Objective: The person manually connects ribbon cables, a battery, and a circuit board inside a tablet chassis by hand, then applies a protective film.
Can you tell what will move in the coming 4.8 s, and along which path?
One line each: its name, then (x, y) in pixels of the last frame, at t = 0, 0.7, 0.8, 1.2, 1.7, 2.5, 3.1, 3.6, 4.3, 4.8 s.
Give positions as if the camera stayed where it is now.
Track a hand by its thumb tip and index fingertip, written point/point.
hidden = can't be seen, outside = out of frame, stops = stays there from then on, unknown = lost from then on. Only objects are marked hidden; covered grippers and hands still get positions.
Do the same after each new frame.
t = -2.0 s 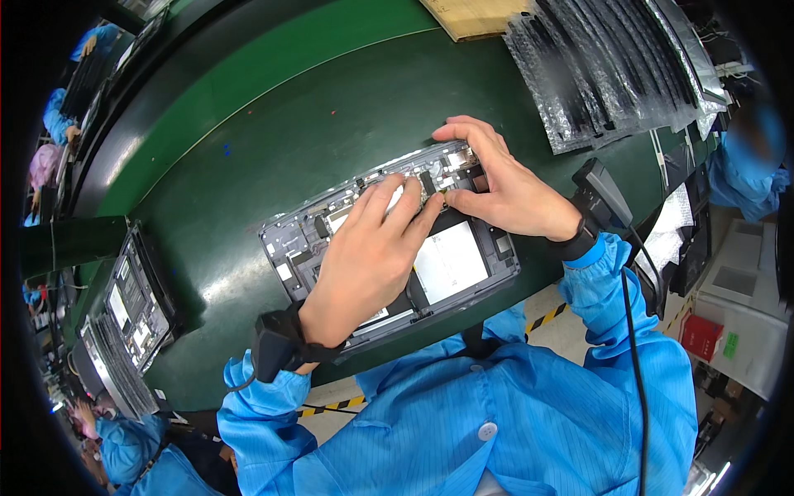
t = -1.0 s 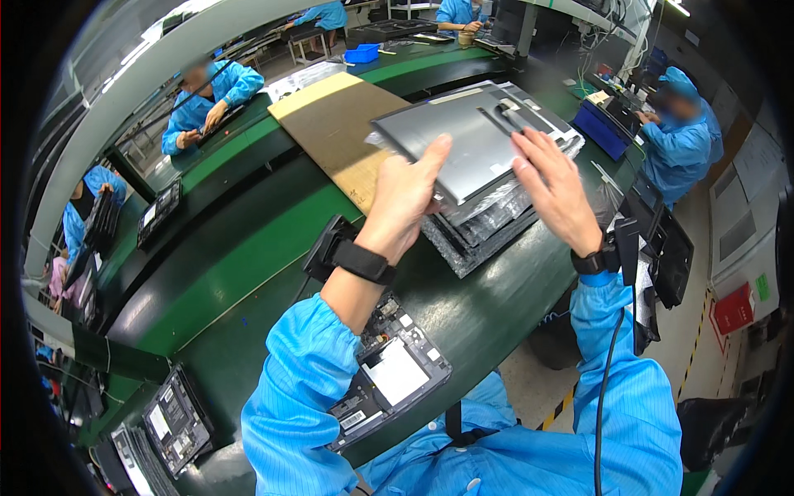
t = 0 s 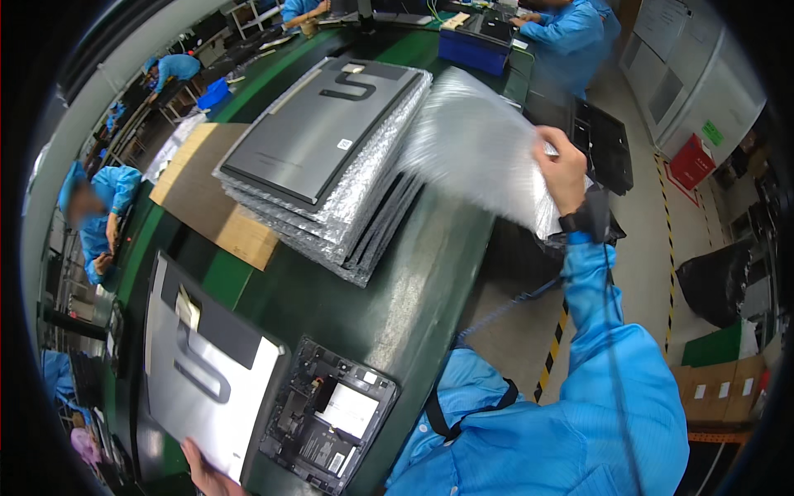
silver display panel with ribbon cable: (208, 366) (291, 373) (297, 429) (344, 445) (344, 432) (331, 439) (331, 440) (336, 450) (334, 451) (329, 452)
bubble wrap sheet: (478, 149) (615, 144) (514, 185) (555, 188) stops
left hand: (185, 438)/(190, 423) (244, 472)/(236, 453) outside/(255, 478) (321, 486)/(304, 477) (376, 460)/(357, 437) (349, 428)/(351, 419) (321, 415)/(314, 408) (324, 407)/(313, 398) unknown
right hand: (536, 145)/(537, 133) (556, 200)/(560, 187) (541, 203)/(538, 190) (418, 397)/(418, 405) (412, 385)/(423, 401) (363, 401)/(365, 397) (355, 393)/(332, 390) (361, 404)/(330, 397) (353, 405)/(329, 400) (352, 406)/(330, 401)

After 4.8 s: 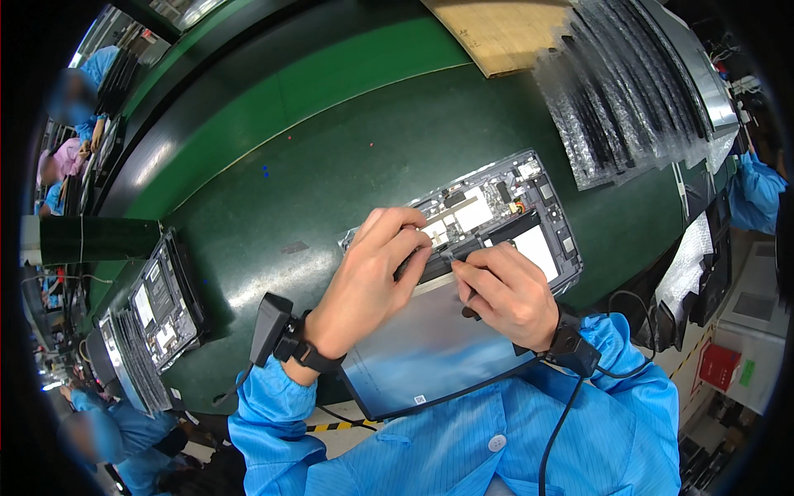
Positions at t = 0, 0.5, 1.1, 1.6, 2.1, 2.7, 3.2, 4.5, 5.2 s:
open tablet chassis: (466, 238) (466, 238) (466, 238) (466, 238) (464, 237) (260, 55) (203, 108) stops
silver display panel with ribbon cable: (434, 335) (433, 337) (428, 339) (432, 338) (423, 342) (167, 142) (171, 168) stops
open tablet chassis: hidden hidden hidden hidden outside outside outside (432, 293) (434, 285)
right hand: (466, 287)/(460, 265) (463, 285)/(454, 261) (461, 280)/(452, 257) (460, 290)/(451, 265) (567, 249)/(575, 246) (339, 38)/(346, 40) (392, 189)/(379, 157) (487, 310)/(516, 303) (530, 294)/(543, 273)

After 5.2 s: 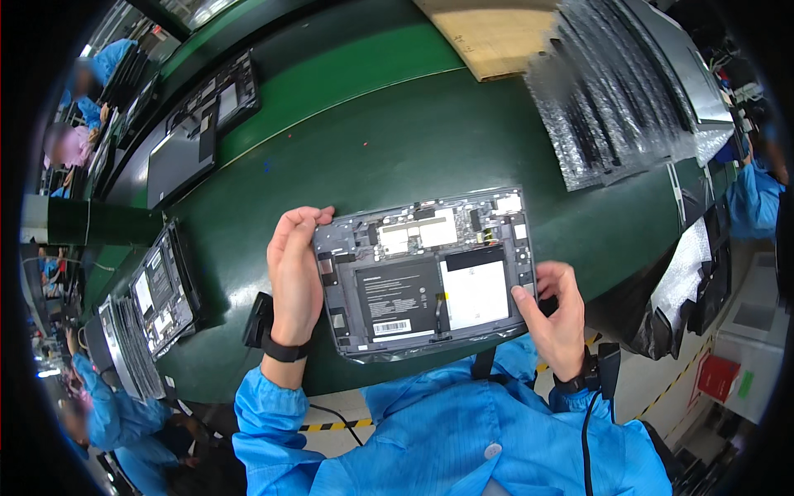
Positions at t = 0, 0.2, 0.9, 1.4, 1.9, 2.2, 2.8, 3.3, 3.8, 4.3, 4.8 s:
open tablet chassis: (424, 275) (441, 270) (440, 267) (437, 267) (456, 277) stops
silver display panel with ribbon cable: (686, 64) (686, 64) (686, 64) (686, 64) (686, 64) (655, 61) (700, 68) (651, 40) (386, 137) (404, 160) (404, 276)
bubble wrap sheet: hidden hidden hidden hidden (671, 138) (664, 142) (724, 139) (675, 116) (709, 249) (676, 260) (679, 275)
left hand: (304, 221)/(316, 211) (356, 247)/(360, 222) (444, 274)/(479, 237) (446, 271)/(478, 241) (541, 79)/(529, 114) (563, 89)/(541, 108) (628, 42)/(610, 44) (620, 15)/(612, 34) (226, 161)/(258, 144) (273, 186)/(281, 183) (278, 314)/(299, 303)
right hand: (521, 291)/(535, 271) (511, 253)/(509, 235) (501, 237)/(499, 225) (492, 235)/(477, 194) (691, 199)/(688, 190) (684, 146)/(667, 129) (748, 132)/(743, 121) (696, 87)/(707, 80) (713, 271)/(720, 263) (648, 237)/(661, 232) (671, 292)/(680, 272)

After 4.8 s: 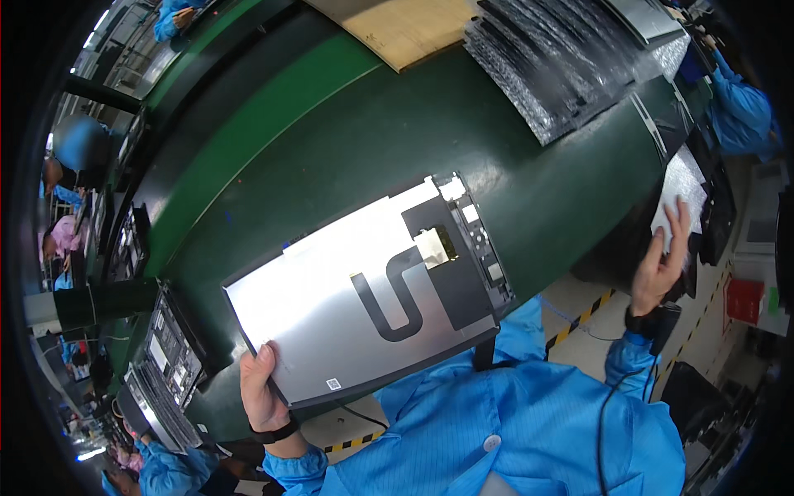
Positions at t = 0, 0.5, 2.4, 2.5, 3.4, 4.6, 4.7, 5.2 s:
silver display panel with ribbon cable: (362, 295) (368, 350) (353, 352) (354, 352) (359, 354) (348, 359) stops
left hand: (260, 360)/(278, 344) (298, 384)/(280, 353) (378, 361)/(374, 335) (382, 359)/(377, 330) (390, 311)/(402, 296) (353, 281)/(350, 272) (353, 281)/(348, 273) unknown
right hand: (662, 229)/(666, 206) (483, 352)/(472, 347) (423, 380)/(405, 354) (423, 375)/(403, 346) (431, 347)/(422, 326) (407, 312)/(374, 286) stops

